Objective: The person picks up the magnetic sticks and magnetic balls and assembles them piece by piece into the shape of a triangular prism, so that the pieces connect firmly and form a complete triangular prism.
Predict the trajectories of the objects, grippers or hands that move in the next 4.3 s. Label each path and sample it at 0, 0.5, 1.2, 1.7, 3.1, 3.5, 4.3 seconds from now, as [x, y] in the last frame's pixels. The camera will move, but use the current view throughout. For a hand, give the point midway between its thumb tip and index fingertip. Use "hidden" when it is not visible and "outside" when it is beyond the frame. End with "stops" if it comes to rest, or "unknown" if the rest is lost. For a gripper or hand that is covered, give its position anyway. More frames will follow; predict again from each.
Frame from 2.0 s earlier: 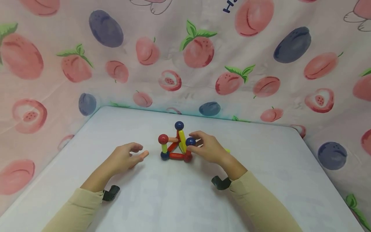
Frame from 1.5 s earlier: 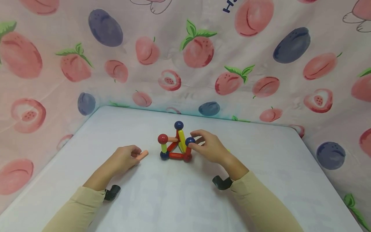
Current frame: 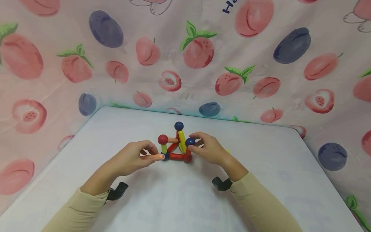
peach magnetic stick: [154, 157] [173, 145] [178, 143] [178, 145] [179, 147] [179, 147] [176, 150]
left hand: [161, 157] [180, 146] [184, 145] [183, 146] [183, 147] [184, 147] [169, 138]

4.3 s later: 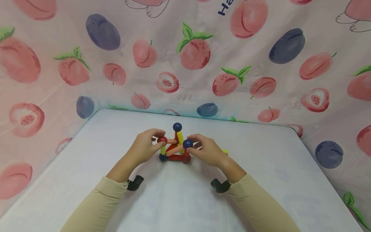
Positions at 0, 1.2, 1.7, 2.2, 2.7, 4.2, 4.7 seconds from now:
red magnetic stick: hidden hidden hidden [219, 159] [219, 159] [216, 166] [210, 153]
right hand: [188, 144] [191, 145] [211, 148] [220, 153] [223, 158] [216, 164] [208, 153]

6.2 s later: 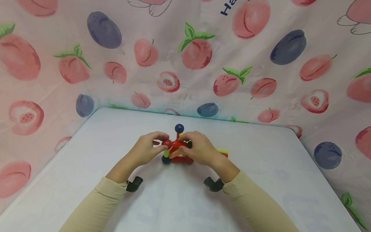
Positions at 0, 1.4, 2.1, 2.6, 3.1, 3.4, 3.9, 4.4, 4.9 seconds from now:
red magnetic stick: [179, 144] [179, 145] [178, 147] [174, 148] [175, 149] [173, 145] [170, 138] stops
left hand: [169, 142] [170, 143] [169, 141] [167, 137] [180, 149] [185, 154] [176, 150] [168, 144] [171, 145]
right hand: [179, 145] [181, 145] [189, 151] [187, 155] [193, 135] [191, 135] [194, 138] stops

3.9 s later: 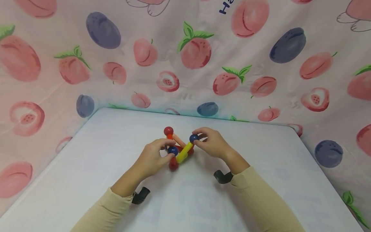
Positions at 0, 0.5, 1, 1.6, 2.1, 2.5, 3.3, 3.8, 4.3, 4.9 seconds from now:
red magnetic stick: hidden hidden hidden hidden hidden [219, 154] [218, 159] [207, 146] [189, 141] [182, 143]
left hand: [176, 150] [168, 144] stops
right hand: [193, 137] [193, 142] [192, 140] [198, 140] [214, 148] [219, 153] [217, 158] [205, 146] [188, 141] [181, 143]

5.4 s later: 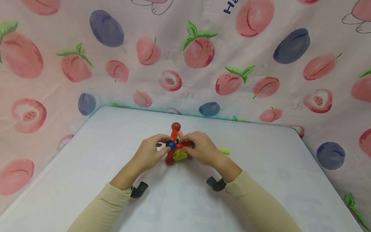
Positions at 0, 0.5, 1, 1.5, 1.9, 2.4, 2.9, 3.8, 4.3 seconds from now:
red magnetic stick: [184, 144] [184, 144] [183, 143] [182, 143] [182, 143] [181, 145] [176, 147] [177, 148] hidden
left hand: [172, 144] [172, 144] [171, 144] [170, 144] [171, 144] [171, 143] [167, 138] [185, 148] [186, 152]
right hand: [182, 145] [182, 144] [182, 143] [180, 142] [187, 139] [194, 143] [187, 154] [191, 132] [190, 132]

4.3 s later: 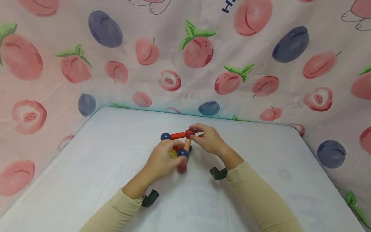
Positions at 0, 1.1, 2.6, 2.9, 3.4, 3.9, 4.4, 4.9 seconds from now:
red magnetic stick: [178, 135] [186, 135] [185, 135] [185, 135] [185, 135] [184, 134] stops
yellow-green magnetic stick: hidden hidden [221, 155] [219, 154] [209, 143] [193, 140] [183, 143] [181, 144]
left hand: [186, 151] [170, 143] stops
right hand: [190, 132] [199, 141] [221, 154] [219, 152] [208, 142] [192, 141] [183, 145] [180, 145]

